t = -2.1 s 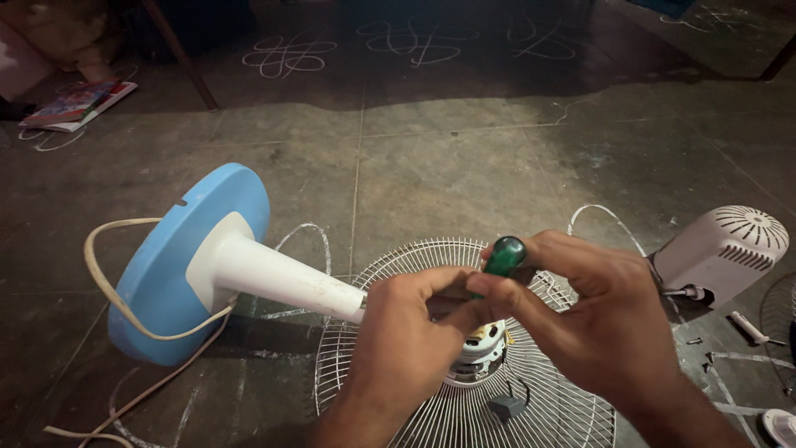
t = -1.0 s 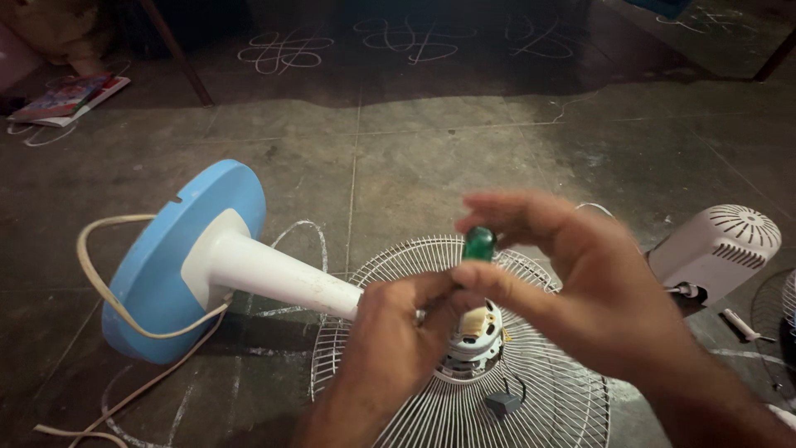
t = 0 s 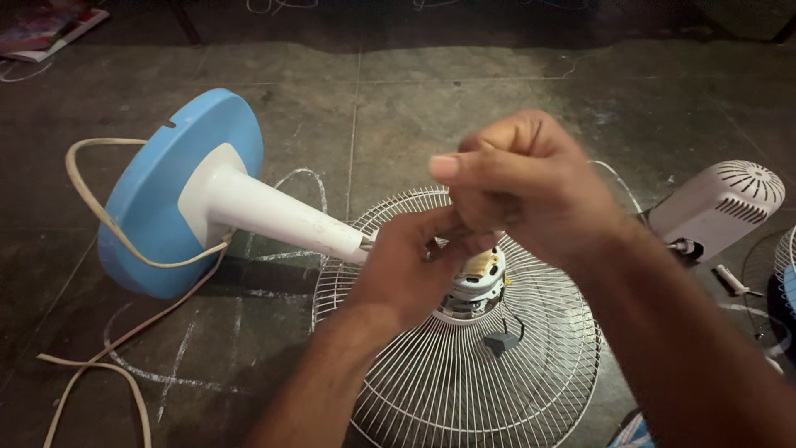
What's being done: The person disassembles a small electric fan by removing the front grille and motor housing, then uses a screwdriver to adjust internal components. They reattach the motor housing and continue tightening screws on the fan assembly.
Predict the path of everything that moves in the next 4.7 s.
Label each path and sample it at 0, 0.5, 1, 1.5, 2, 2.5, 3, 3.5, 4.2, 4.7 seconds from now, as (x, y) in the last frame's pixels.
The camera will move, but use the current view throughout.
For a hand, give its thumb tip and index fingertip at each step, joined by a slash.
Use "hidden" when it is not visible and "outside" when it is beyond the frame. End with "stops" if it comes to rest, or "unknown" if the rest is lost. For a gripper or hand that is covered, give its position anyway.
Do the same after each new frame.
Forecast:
green-handled screwdriver: (507, 164) (496, 170) hidden hidden hidden (495, 186) (498, 190) (499, 192) (503, 189) (506, 189)
left hand: (488, 240)/(495, 230) (469, 244)/(487, 228) (477, 237)/(489, 233) (468, 242)/(487, 221) (486, 247)/(501, 235) (487, 240)/(499, 218) (495, 233)/(504, 206) (491, 234)/(499, 214) (493, 237)/(503, 208) (503, 237)/(502, 208)
right hand: (444, 159)/(517, 187) (422, 137)/(491, 197) (461, 171)/(524, 199) (426, 151)/(487, 215) (458, 164)/(534, 197) (480, 199)/(506, 170) (496, 208)/(505, 168) (484, 217)/(518, 176) (489, 218)/(491, 186) (488, 216)/(498, 181)

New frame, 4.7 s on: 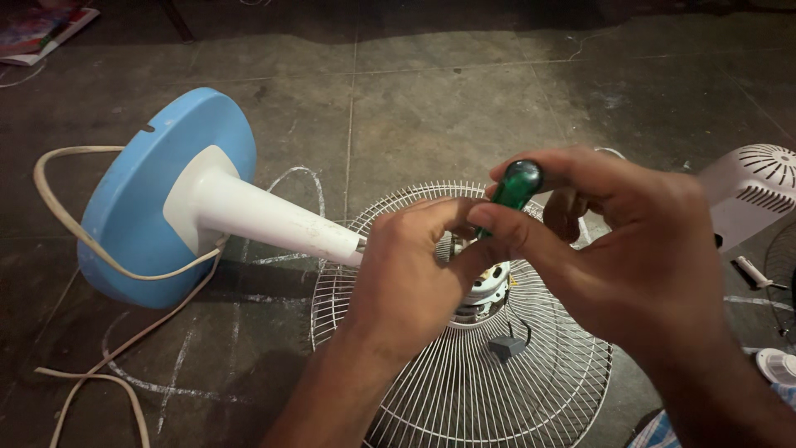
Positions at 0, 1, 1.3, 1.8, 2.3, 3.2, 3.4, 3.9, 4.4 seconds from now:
green-handled screwdriver: (510, 193) (503, 206) (507, 201) (496, 205) (495, 200) (506, 204) stops
left hand: (508, 246)/(507, 213) (507, 248)/(495, 219) (512, 239)/(508, 209) (505, 246)/(495, 215) (505, 237)/(500, 216) (510, 244)/(515, 201) (500, 247)/(502, 217) (501, 249)/(502, 209) (521, 257)/(511, 205)
right hand: (490, 224)/(501, 184) (496, 239)/(500, 181) (498, 239)/(497, 165) (501, 236)/(510, 175) (500, 230)/(529, 165) (502, 234)/(510, 163) (499, 235)/(511, 150) (515, 222)/(522, 142) (515, 222)/(531, 148)

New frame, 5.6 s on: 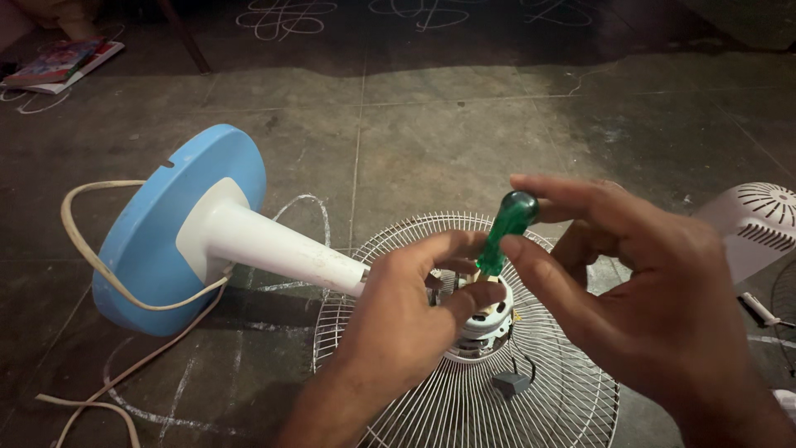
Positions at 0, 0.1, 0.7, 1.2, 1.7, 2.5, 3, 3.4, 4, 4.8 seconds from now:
green-handled screwdriver: (500, 239) (499, 240) (522, 241) (578, 234) (672, 210) (647, 303) (720, 311) (722, 300) (617, 312) (638, 323)
blue and white table fan with rear grille: (351, 276) (352, 278) (357, 278) (357, 283) (362, 280) stops
left hand: (495, 294)/(494, 246) (492, 292)/(491, 256) (502, 289)/(495, 268) (470, 331)/(446, 313) (475, 324)/(465, 312) (471, 308)/(458, 296) (458, 295)/(448, 292) (460, 299)/(447, 288) (460, 302)/(447, 295) (470, 310)/(458, 310)
right hand: (519, 258)/(525, 186) (512, 264)/(520, 186) (522, 263)/(525, 184) (603, 233)/(617, 174) (706, 182)/(718, 139) (692, 270)/(675, 263) (786, 291)/(770, 310) (770, 295)/(760, 311) (619, 348)/(643, 342) (505, 321)/(519, 268)

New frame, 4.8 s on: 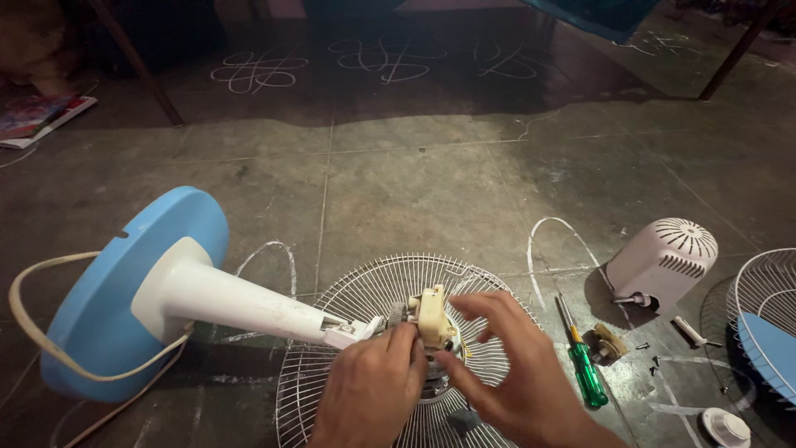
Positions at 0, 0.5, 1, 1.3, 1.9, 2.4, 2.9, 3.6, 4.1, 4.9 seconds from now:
blue and white table fan with rear grille: (318, 325) (319, 321) (318, 322) (319, 321) (331, 332) (317, 322) (315, 327) (320, 373) (348, 366) (345, 344)
left hand: (418, 349)/(408, 349) (415, 347)/(407, 342) (416, 337)/(405, 330) (408, 343)/(405, 327) (315, 323)/(310, 295) (282, 352)/(288, 279) (260, 330)/(284, 293) (268, 388)/(296, 332) (304, 396)/(318, 343) (305, 366)/(311, 333)
right hand: (446, 359)/(455, 307) (430, 336)/(425, 304) (436, 344)/(429, 313) (432, 345)/(429, 316) (445, 348)/(436, 302) (513, 424)/(517, 358) (516, 436)/(508, 341) (528, 396)/(471, 282) (527, 313)/(452, 244) (359, 393)/(423, 309)

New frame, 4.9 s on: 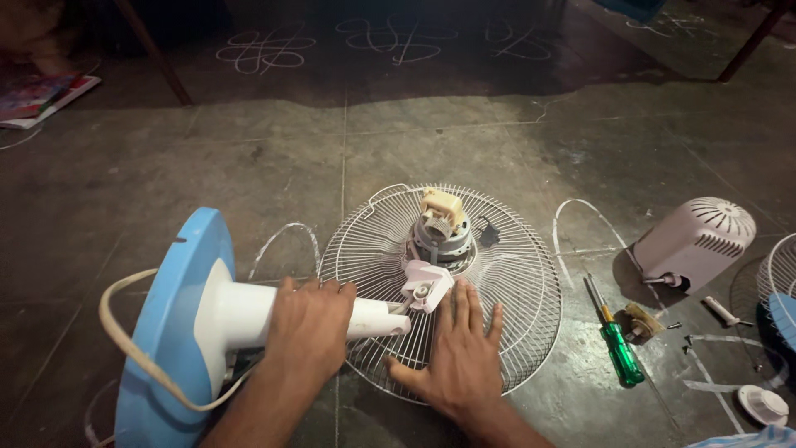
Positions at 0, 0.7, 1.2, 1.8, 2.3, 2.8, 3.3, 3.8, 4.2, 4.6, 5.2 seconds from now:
green-handled screwdriver: (611, 331) (611, 331) (611, 331) (611, 331) (608, 326) (606, 323) (570, 330) (509, 350) (505, 346) stops
blue and white table fan with rear grille: (376, 319) (373, 328) (386, 364) (382, 366) (370, 362) (372, 362) (376, 354) stops
left hand: (338, 338)/(344, 306) (377, 282)/(356, 240) (398, 319)/(365, 268) (493, 333)/(434, 300) (464, 316)/(414, 283) (470, 304)/(432, 234) (467, 263)/(465, 236) (469, 253)/(463, 242) stops
right hand: (391, 366)/(453, 287) (390, 382)/(447, 297) (446, 423)/(470, 318) (496, 386)/(501, 322) (548, 324)/(572, 287) (609, 352)/(625, 320) (577, 367)/(566, 363) (516, 358)/(503, 368) (508, 350)/(496, 367) stops

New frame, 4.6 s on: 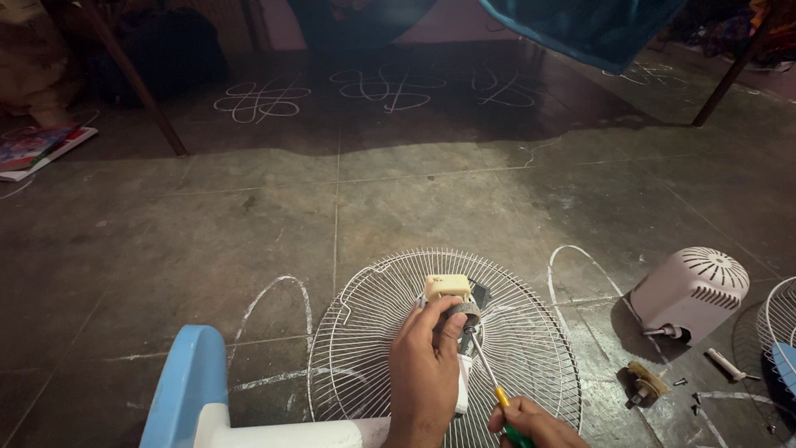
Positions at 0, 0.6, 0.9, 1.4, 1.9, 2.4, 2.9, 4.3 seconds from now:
green-handled screwdriver: (505, 402) (503, 402) (502, 402) (499, 410) (497, 410) (495, 410) (502, 432) (503, 424)
right hand: (507, 405)/(495, 422) (507, 404)/(495, 424) (509, 404)/(495, 425) (514, 401)/(481, 413) unknown

